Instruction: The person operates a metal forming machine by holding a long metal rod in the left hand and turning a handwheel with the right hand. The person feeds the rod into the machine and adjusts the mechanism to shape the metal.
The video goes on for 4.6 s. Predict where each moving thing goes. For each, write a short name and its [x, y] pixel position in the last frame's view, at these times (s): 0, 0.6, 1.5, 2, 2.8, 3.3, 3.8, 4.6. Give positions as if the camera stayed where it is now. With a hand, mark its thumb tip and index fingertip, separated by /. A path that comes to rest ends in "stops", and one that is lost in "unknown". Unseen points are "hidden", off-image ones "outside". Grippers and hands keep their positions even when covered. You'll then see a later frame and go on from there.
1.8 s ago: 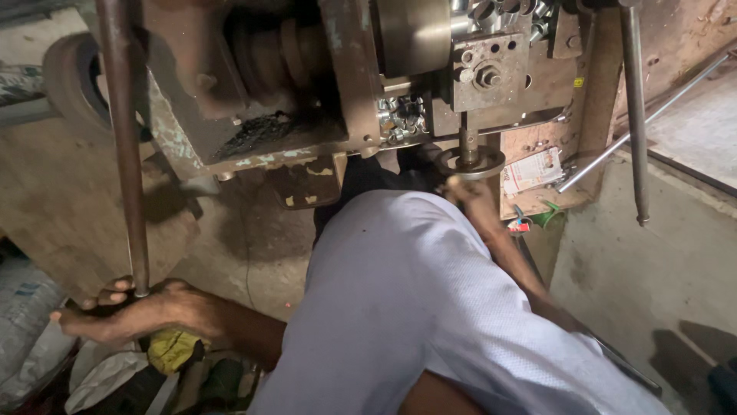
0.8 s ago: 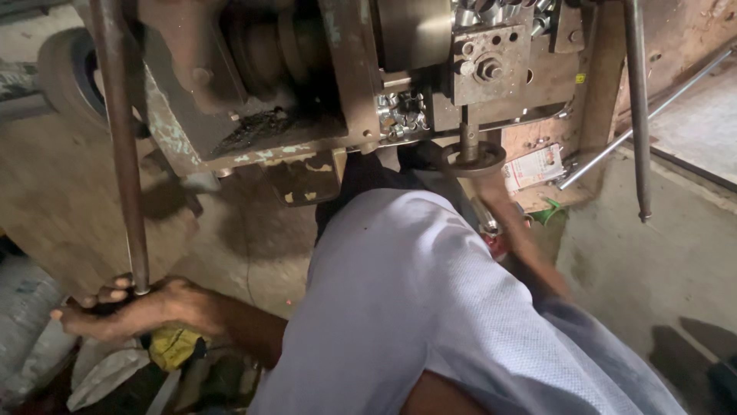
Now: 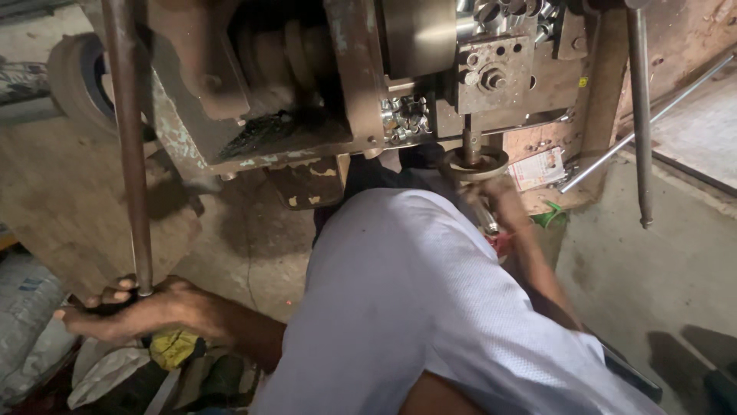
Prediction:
left hand: [67, 325]/[101, 301] [65, 323]/[104, 308] [70, 326]/[96, 303] [65, 321]/[92, 303] [74, 327]/[89, 302] [66, 321]/[103, 306] [84, 317]/[112, 299] [71, 327]/[99, 308]
right hand: [480, 183]/[469, 185] [528, 152]/[488, 160] [450, 192]/[449, 190] [453, 187]/[450, 175] [528, 148]/[492, 156] [445, 175]/[448, 168] [452, 169]/[454, 162] [507, 161]/[480, 177]

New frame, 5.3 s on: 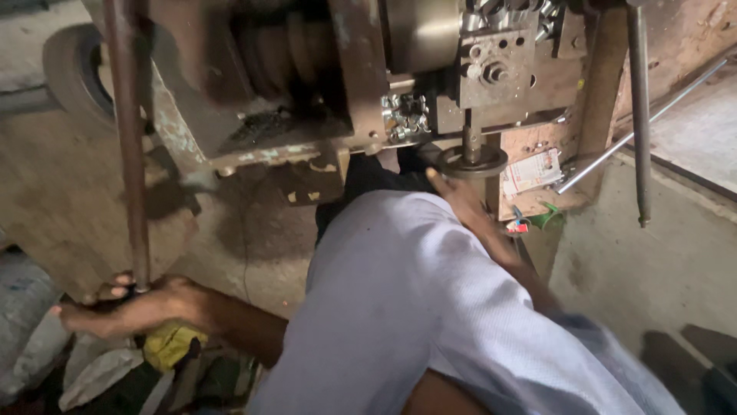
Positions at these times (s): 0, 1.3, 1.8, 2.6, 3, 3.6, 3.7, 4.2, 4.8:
left hand: [65, 321]/[98, 299] [58, 317]/[95, 300] [60, 320]/[91, 299] [77, 323]/[85, 288] [63, 317]/[80, 289] [55, 318]/[97, 299] [54, 315]/[99, 298] [63, 310]/[95, 290] [70, 315]/[97, 290]
right hand: [440, 171]/[447, 170] [468, 171]/[453, 175] [524, 144]/[491, 165] [446, 175]/[449, 168] [447, 178]/[444, 169] [523, 148]/[486, 152] [529, 143]/[492, 150] [465, 177]/[461, 172] [447, 166]/[451, 160]

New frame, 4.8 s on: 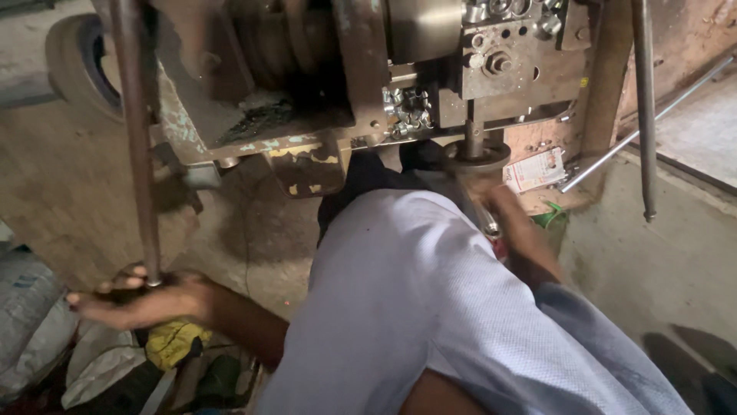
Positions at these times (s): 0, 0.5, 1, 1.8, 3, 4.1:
left hand: [75, 312]/[102, 288] [60, 311]/[94, 294] [72, 314]/[72, 291] [59, 307]/[99, 293] [71, 320]/[105, 294] [69, 312]/[105, 291]
right hand: [448, 168]/[452, 162] [492, 166]/[485, 166] [525, 147]/[487, 154] [478, 164]/[474, 161] [491, 161]/[468, 168] [483, 182]/[478, 180]

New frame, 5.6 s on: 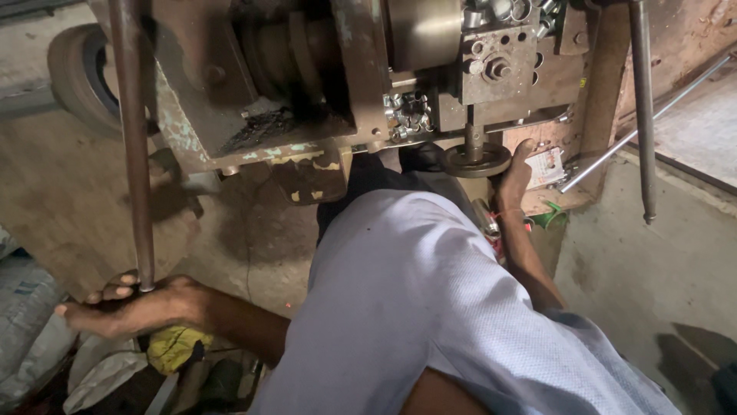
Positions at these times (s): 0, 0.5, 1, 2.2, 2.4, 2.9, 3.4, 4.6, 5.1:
long steel lever rod: [136, 146] [134, 147] [141, 148] [139, 148] [140, 148] [143, 155] [141, 148] [126, 151] [159, 161]
left hand: [61, 324]/[101, 302] [63, 321]/[99, 300] [73, 319]/[103, 302] [70, 322]/[100, 297] [71, 329]/[103, 299] [77, 317]/[101, 294] [69, 318]/[95, 291] [66, 315]/[110, 302] [147, 280]/[179, 273]
right hand: [531, 142]/[494, 153] [476, 157]/[472, 157] [466, 166]/[453, 159] [525, 147]/[494, 161] [443, 170]/[449, 164] [448, 164]/[451, 168] [489, 171]/[479, 170] [447, 162]/[450, 163] [473, 159]/[474, 160]

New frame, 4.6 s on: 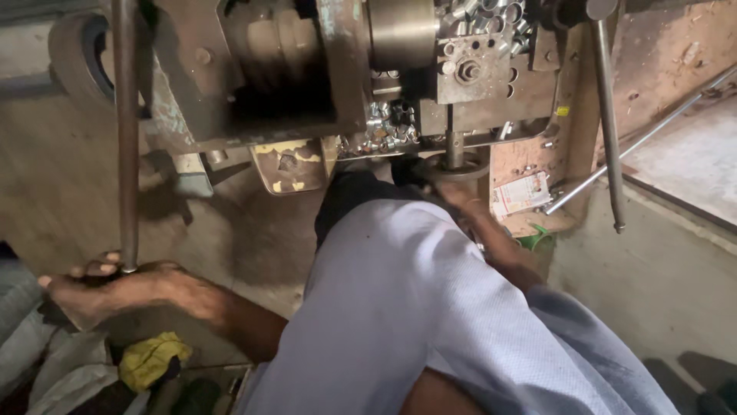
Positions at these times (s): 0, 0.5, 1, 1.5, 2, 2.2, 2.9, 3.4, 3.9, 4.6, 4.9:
long steel lever rod: [128, 136] [157, 142] [204, 166] [207, 162] [199, 147] [203, 136] [210, 136] [199, 140] [188, 128] stops
left hand: [49, 286]/[93, 279] [133, 254]/[165, 252] [237, 232]/[207, 208] [249, 222]/[207, 197] [240, 221]/[210, 192] [246, 216]/[214, 194] [243, 204]/[229, 197] [243, 218]/[215, 200] [239, 217]/[207, 201] stops
right hand: [430, 171]/[434, 174] [454, 169]/[457, 173] [453, 162]/[464, 167] [492, 99]/[533, 8] [494, 10]/outside [492, 12]/outside outside outside outside outside outside

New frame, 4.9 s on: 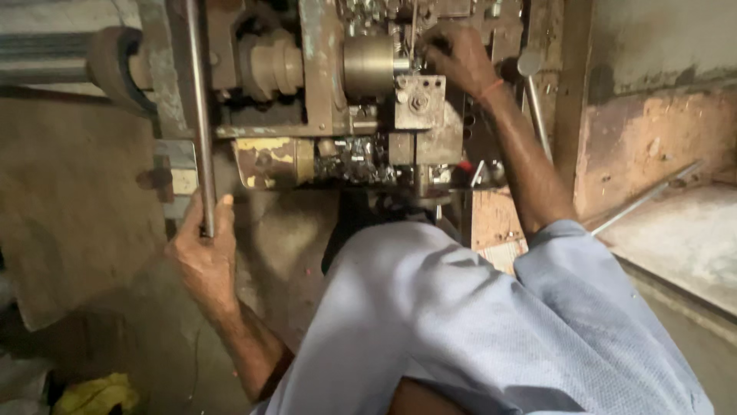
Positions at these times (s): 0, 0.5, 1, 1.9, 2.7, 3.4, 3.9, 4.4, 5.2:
long steel lever rod: [201, 118] [205, 130] [207, 139] [204, 156] [210, 154] [212, 143] [199, 139] [194, 131] [193, 140]
left hand: [228, 199]/[199, 186] [228, 198]/[201, 184] [227, 198]/[207, 187] [224, 196]/[194, 187] [234, 203]/[217, 198] [230, 209]/[213, 197] [224, 208]/[202, 193] [220, 205]/[194, 192] [219, 206]/[195, 192]
right hand: [429, 47]/[422, 43] [445, 41]/[431, 26] [439, 39]/[427, 32] [449, 39]/[438, 35] [452, 39]/[438, 32] outside [501, 12]/[509, 3] [455, 26]/[468, 7] [476, 124]/[484, 105]

